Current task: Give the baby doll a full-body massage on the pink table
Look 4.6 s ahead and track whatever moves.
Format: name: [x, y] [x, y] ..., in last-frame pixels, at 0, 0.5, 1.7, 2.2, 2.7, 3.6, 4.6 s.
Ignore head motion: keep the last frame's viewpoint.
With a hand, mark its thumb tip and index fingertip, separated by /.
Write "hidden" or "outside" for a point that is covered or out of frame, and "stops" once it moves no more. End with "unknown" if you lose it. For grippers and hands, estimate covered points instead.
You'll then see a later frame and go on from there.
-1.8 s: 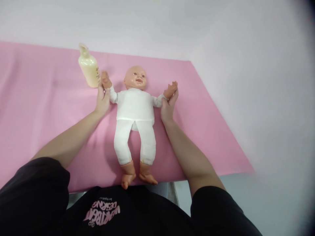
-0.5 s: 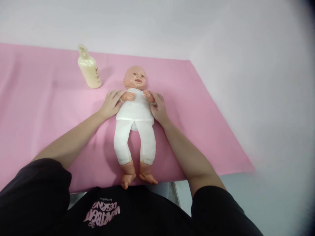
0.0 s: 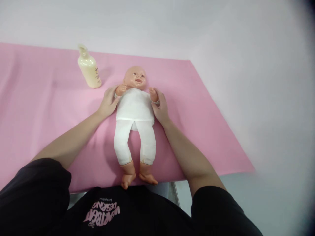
left hand: [121, 97]/[121, 86] [120, 97]/[120, 85] [120, 97]/[118, 86] [109, 90]/[108, 81] unknown
right hand: [151, 101]/[153, 89] [151, 101]/[153, 89] [150, 102]/[152, 89] [159, 97]/[170, 83] [164, 95]/[179, 83] [156, 98]/[165, 84] [149, 102]/[148, 92]

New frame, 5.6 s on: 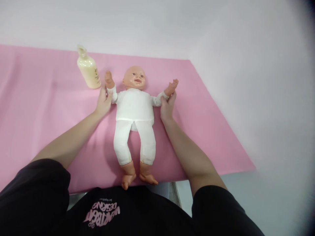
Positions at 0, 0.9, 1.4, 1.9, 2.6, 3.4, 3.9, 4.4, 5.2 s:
left hand: [110, 91]/[108, 82] [114, 93]/[111, 83] [105, 88]/[103, 82] [120, 98]/[118, 86] [124, 101]/[123, 90] [124, 101]/[125, 91] [124, 101]/[124, 91] [118, 97]/[111, 80] [119, 96]/[116, 82]
right hand: [163, 96]/[172, 86] [159, 95]/[169, 82] [165, 95]/[174, 84] [152, 99]/[156, 88] [149, 101]/[151, 91] [149, 103]/[147, 92] [149, 103]/[148, 91] [154, 98]/[167, 85] [152, 98]/[156, 86]

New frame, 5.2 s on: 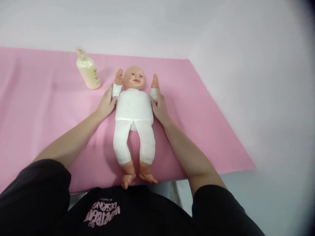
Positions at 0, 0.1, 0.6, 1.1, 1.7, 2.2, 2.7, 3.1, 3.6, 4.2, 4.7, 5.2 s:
left hand: [119, 96]/[116, 83] [118, 96]/[115, 83] [117, 94]/[116, 88] [118, 95]/[114, 85] [125, 107]/[123, 93] [117, 96]/[113, 83] [118, 97]/[112, 85] [122, 104]/[114, 85] [124, 104]/[118, 87] [119, 98]/[114, 85] [118, 98]/[114, 87] [121, 99]/[112, 82]
right hand: [151, 98]/[155, 86] [152, 99]/[156, 86] [152, 98]/[156, 87] [152, 97]/[159, 83] [147, 103]/[154, 88] [153, 97]/[159, 85] unknown

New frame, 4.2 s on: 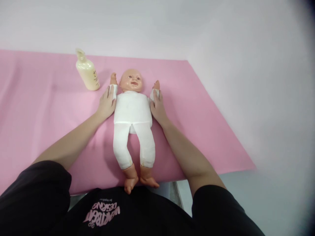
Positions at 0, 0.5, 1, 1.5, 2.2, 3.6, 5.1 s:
right hand: [149, 100]/[152, 89] [149, 99]/[152, 91] [150, 98]/[162, 84] [149, 99]/[157, 86] [149, 100]/[151, 91] stops

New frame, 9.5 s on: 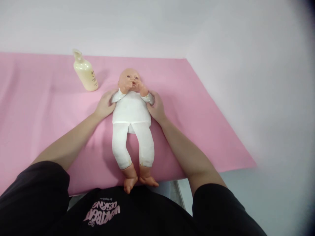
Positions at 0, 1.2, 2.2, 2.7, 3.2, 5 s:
left hand: [119, 103]/[119, 90] [114, 96]/[106, 85] [117, 104]/[120, 92] [119, 101]/[115, 88] unknown
right hand: [145, 101]/[147, 91] [153, 97]/[163, 87] [148, 104]/[145, 94] [147, 101]/[150, 90] [153, 97]/[164, 86] unknown

